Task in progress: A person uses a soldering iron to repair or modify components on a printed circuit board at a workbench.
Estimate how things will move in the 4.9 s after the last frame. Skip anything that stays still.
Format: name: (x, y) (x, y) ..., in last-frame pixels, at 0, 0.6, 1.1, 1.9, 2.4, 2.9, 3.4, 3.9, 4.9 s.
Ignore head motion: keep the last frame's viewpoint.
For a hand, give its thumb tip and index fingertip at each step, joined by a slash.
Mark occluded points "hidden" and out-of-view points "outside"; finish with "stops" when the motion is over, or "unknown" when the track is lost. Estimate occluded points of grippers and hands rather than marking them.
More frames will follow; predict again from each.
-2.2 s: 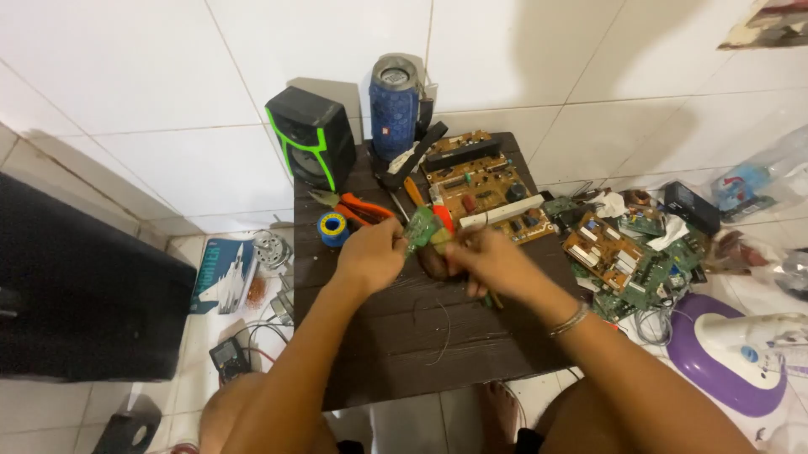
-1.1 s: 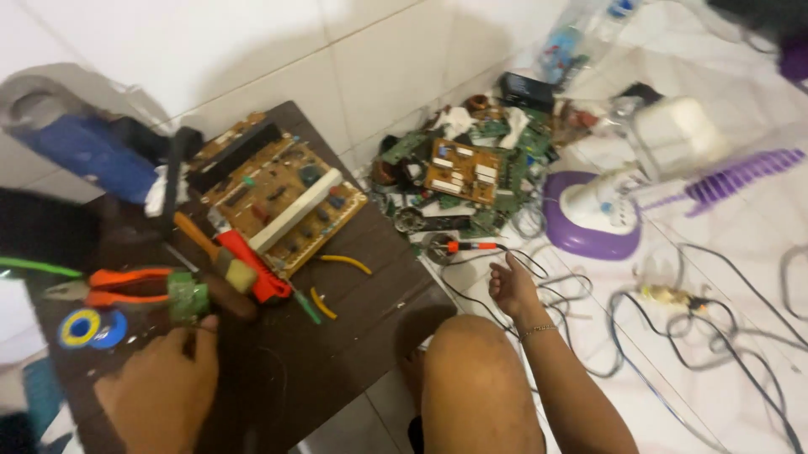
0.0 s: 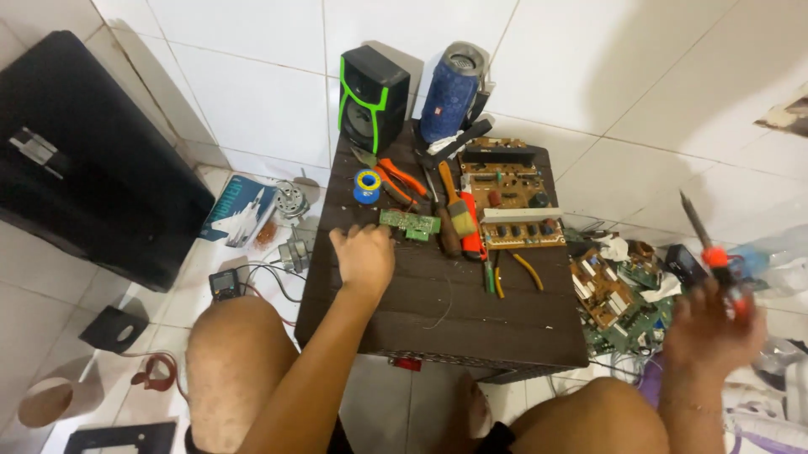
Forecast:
orange-handled soldering iron: (716, 259) (487, 225) (469, 226) (473, 228) (472, 231) (473, 231) (474, 229) (471, 230) (452, 262)
right hand: (761, 302)/(739, 293) (507, 222)/(497, 215) (481, 224)/(476, 217) (482, 230)/(476, 221) (477, 232)/(475, 223) (480, 230)/(476, 221) (476, 230)/(473, 220) (476, 237)/(472, 225) (452, 283)/(446, 274)

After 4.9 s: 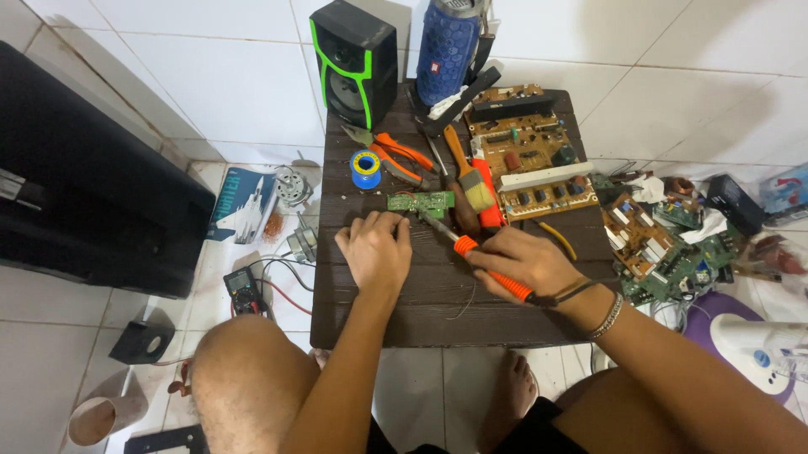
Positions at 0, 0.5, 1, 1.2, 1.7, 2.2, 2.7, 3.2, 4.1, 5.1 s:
orange-handled soldering iron: (475, 255) (465, 265) (466, 264) (470, 258) (480, 247) (486, 242) (480, 239) (478, 243) (481, 237) (491, 226)
right hand: (477, 271)/(469, 261) (469, 284)/(463, 277) (471, 280)/(462, 272) (472, 274)/(464, 259) (486, 254)/(479, 238) (496, 246)/(486, 233) (489, 242)/(481, 231) (484, 250)/(475, 234) (489, 245)/(482, 232) (498, 236)/(490, 219)

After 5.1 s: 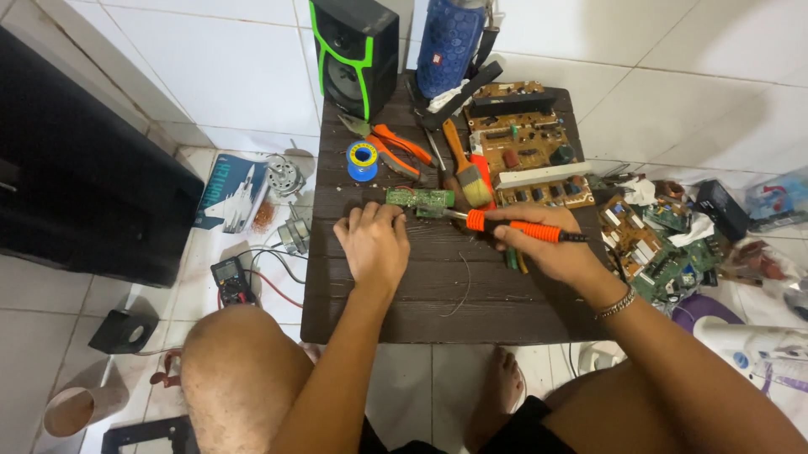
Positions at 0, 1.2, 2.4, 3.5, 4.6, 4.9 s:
orange-handled soldering iron: (489, 223) (490, 222) (475, 245) (452, 268) stops
right hand: (495, 234)/(489, 216) (500, 229)/(492, 213) (478, 262)/(471, 246) (455, 288)/(446, 278) stops

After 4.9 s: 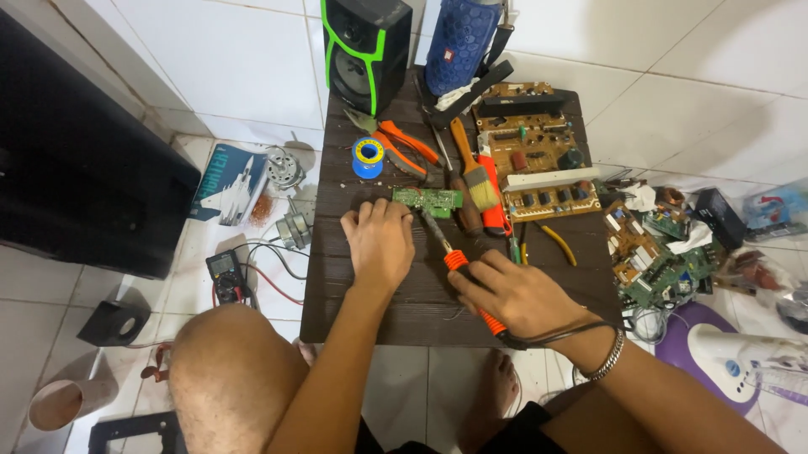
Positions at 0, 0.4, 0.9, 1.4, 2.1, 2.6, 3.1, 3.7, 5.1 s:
orange-handled soldering iron: (462, 270) (467, 269) (469, 265) (471, 264) (475, 259) (475, 258) (475, 260) (476, 257) (471, 263)
right hand: (463, 293)/(456, 281) (472, 290)/(463, 278) (477, 284)/(467, 275) (479, 284)/(469, 274) (478, 283)/(468, 265) (478, 282)/(467, 265) (478, 283)/(465, 265) (477, 281)/(468, 263) (475, 285)/(463, 267)

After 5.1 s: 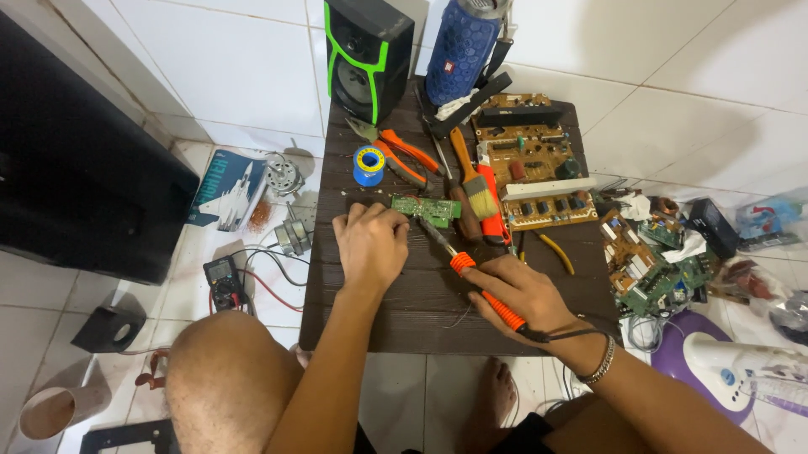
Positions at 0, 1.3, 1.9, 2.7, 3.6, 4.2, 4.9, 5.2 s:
small green circuit board: (425, 209) (425, 209) (425, 209) (425, 207) (448, 206) (451, 156) (452, 164) (449, 164)
orange-handled soldering iron: (471, 271) (478, 268) (478, 264) (479, 259) (543, 224) (633, 196) (570, 199) (568, 198)
left hand: (401, 229)/(402, 228) (395, 228)/(401, 226) (395, 227)/(401, 227) (395, 231)/(399, 231) (442, 194)/(444, 175) (448, 144)/(434, 139) (446, 134)/(433, 137) (442, 137)/(435, 138)
right hand: (474, 293)/(462, 275) (480, 286)/(471, 266) (483, 282)/(474, 262) (479, 274)/(472, 257) (540, 241)/(541, 217) (650, 202)/(636, 186) (588, 195)/(570, 187) (585, 193)/(567, 184)

